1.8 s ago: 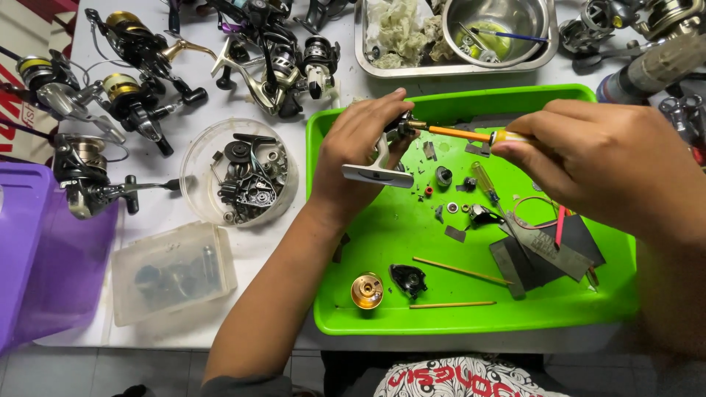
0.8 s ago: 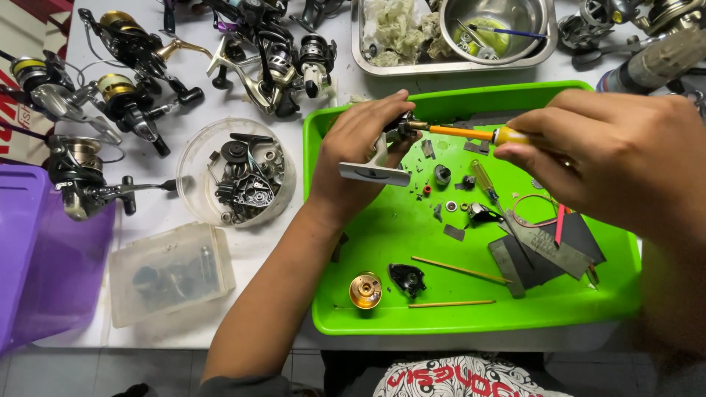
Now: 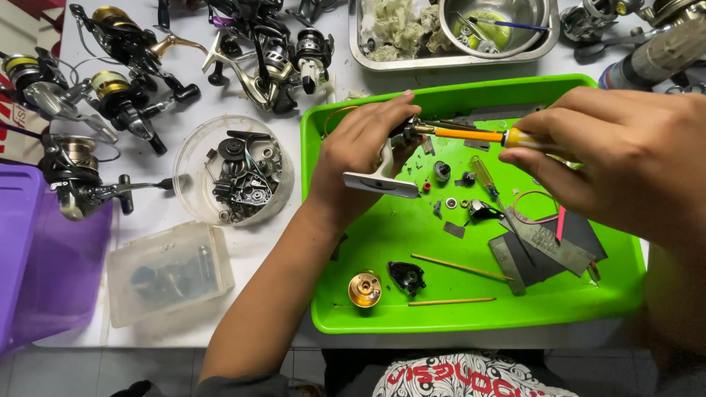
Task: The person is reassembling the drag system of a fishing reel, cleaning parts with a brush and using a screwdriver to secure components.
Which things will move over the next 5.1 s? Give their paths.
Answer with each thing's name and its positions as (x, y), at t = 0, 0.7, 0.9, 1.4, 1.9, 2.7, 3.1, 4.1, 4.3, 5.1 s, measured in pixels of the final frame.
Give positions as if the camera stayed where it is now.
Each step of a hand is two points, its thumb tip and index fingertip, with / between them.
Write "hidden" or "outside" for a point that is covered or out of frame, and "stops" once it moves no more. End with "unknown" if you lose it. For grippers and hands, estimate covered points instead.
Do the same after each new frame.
silver fishing reel body: (390, 151) (390, 149) (387, 147) (386, 148) (388, 149) (384, 143) (397, 145) (395, 160) (396, 160) (314, 96)
orange-shafted screwdriver with yellow handle: (510, 138) (502, 143) (501, 132) (498, 136) (499, 136) (495, 140) (510, 145) (501, 153) (501, 150) (456, 157)
left hand: (413, 138)/(414, 110) (412, 138)/(413, 110) (408, 137)/(409, 109) (409, 132)/(408, 107) (407, 134)/(410, 109) (410, 137)/(408, 108) (425, 142)/(420, 111) (419, 151)/(419, 123) (418, 150)/(418, 122) (353, 91)/(333, 71)
right hand: (503, 149)/(524, 131) (506, 158)/(513, 135) (497, 141)/(507, 127) (495, 149)/(505, 129) (497, 147)/(505, 127) (501, 158)/(504, 127) (516, 166)/(506, 139) (507, 168)/(491, 149) (510, 161)/(493, 146) (444, 170)/(448, 167)

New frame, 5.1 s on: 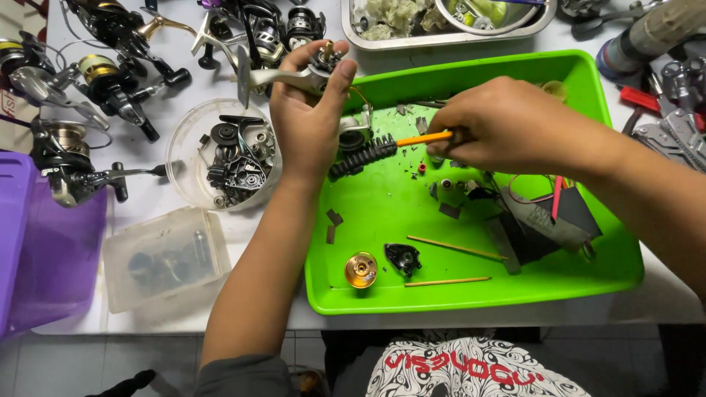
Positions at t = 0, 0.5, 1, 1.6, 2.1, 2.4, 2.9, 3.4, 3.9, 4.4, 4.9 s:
silver fishing reel body: (309, 73) (302, 72) (308, 73) (340, 75) (397, 55) (411, 79) (386, 70) (386, 69) (388, 73) (393, 76) (389, 69)
orange-shafted screwdriver with yellow handle: (455, 135) (430, 139) (424, 172) (464, 125) (536, 75) (515, 95) (530, 67) (540, 58) (522, 73) (520, 74) (549, 57)
left hand: (348, 67)/(328, 47) (340, 62)/(320, 43) (346, 64)/(325, 46) (380, 81)/(370, 56) (451, 87)/(438, 42) (461, 108)/(446, 65) (439, 92)/(422, 58) (434, 88)/(416, 55) (436, 93)/(418, 59) (437, 93)/(422, 62) (435, 86)/(418, 53)
right hand: (442, 148)/(446, 146) (437, 149)/(431, 149) (430, 172)/(435, 172) (450, 139)/(440, 118) (484, 89)/(494, 82) (471, 109)/(474, 97) (504, 103)/(486, 55) (535, 68)/(526, 56) (521, 78)/(508, 69) (528, 67)/(503, 72) (553, 65)/(542, 53)

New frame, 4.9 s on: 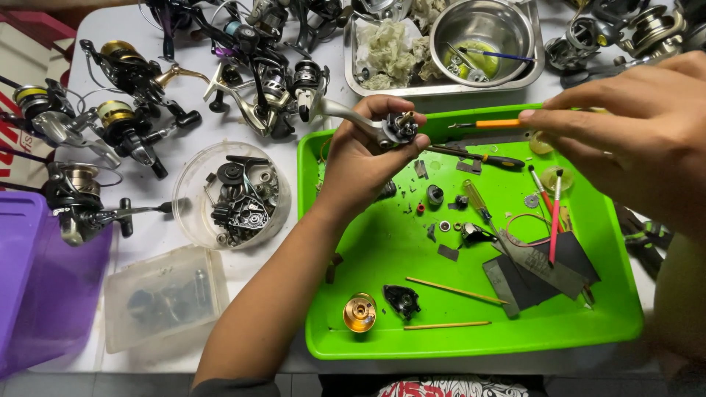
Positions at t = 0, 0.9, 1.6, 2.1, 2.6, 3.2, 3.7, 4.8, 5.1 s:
silver fishing reel body: (383, 127) (410, 142) (417, 146) stops
orange-shafted screwdriver with yellow handle: (529, 122) (515, 138) (516, 146) (526, 155) (525, 155) stops
left hand: (425, 143)/(409, 114) (446, 176)/(434, 143) (442, 177)/(418, 160) (441, 176)/(437, 155) (440, 175)/(437, 150) (439, 175)/(438, 151) (437, 173)/(434, 148) (432, 172)/(434, 147) (430, 174)/(433, 148)
right hand: (533, 129)/(522, 119) (524, 144)/(498, 136) (519, 145)/(512, 143) (535, 157)/(534, 142) (531, 174)/(530, 139) (524, 160)/(532, 146) (523, 172)/(530, 135) stops

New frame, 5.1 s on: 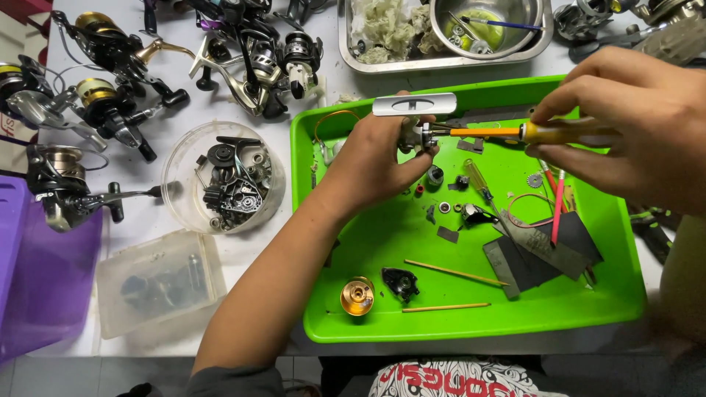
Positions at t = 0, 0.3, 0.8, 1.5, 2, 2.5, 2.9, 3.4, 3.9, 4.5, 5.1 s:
orange-shafted screwdriver with yellow handle: (525, 132) (523, 135) (520, 134) (519, 131) (517, 133) (514, 132) (514, 133) (511, 135) (511, 137) (503, 140) (505, 139)
left hand: (430, 154)/(433, 127) (431, 155)/(434, 130) (427, 155)/(427, 127) (428, 153)/(432, 123) (427, 153)/(432, 124) (424, 150)/(426, 120) (425, 153)/(426, 126) (424, 155)/(420, 129) (425, 160)/(421, 131) (415, 153)/(413, 132) (416, 154)/(414, 129)
right hand: (528, 154)/(536, 113) (525, 156)/(534, 121) (524, 141)/(529, 128) (524, 138)/(530, 123) (519, 150)/(528, 114) (514, 140)/(529, 125) (513, 140)/(529, 125) (513, 155)/(524, 117) (505, 159)/(511, 123) (508, 158)/(495, 133) (510, 160)/(488, 135)

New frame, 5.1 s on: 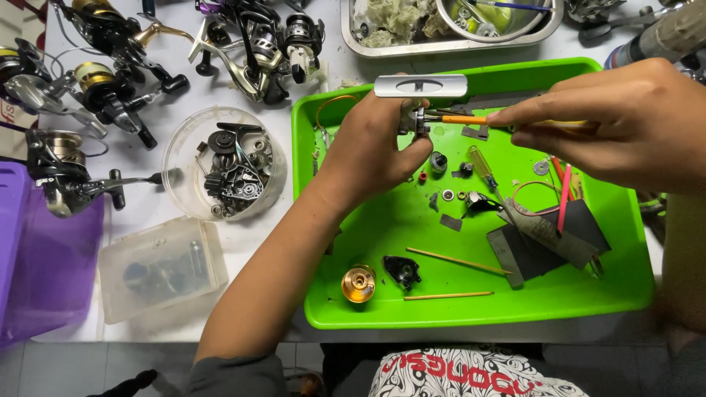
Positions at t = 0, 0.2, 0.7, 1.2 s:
silver fishing reel body: (415, 111) (416, 114) (393, 105) (386, 112)
orange-shafted screwdriver with yellow handle: (511, 122) (512, 124) (631, 60) (581, 31)
left hand: (419, 140)/(417, 114) (419, 142)/(420, 113) (438, 131)/(420, 97) (429, 140)/(413, 104)
right hand: (516, 145)/(493, 119) (518, 144)/(496, 118) (624, 83)/(613, 29) (596, 69)/(577, 21)

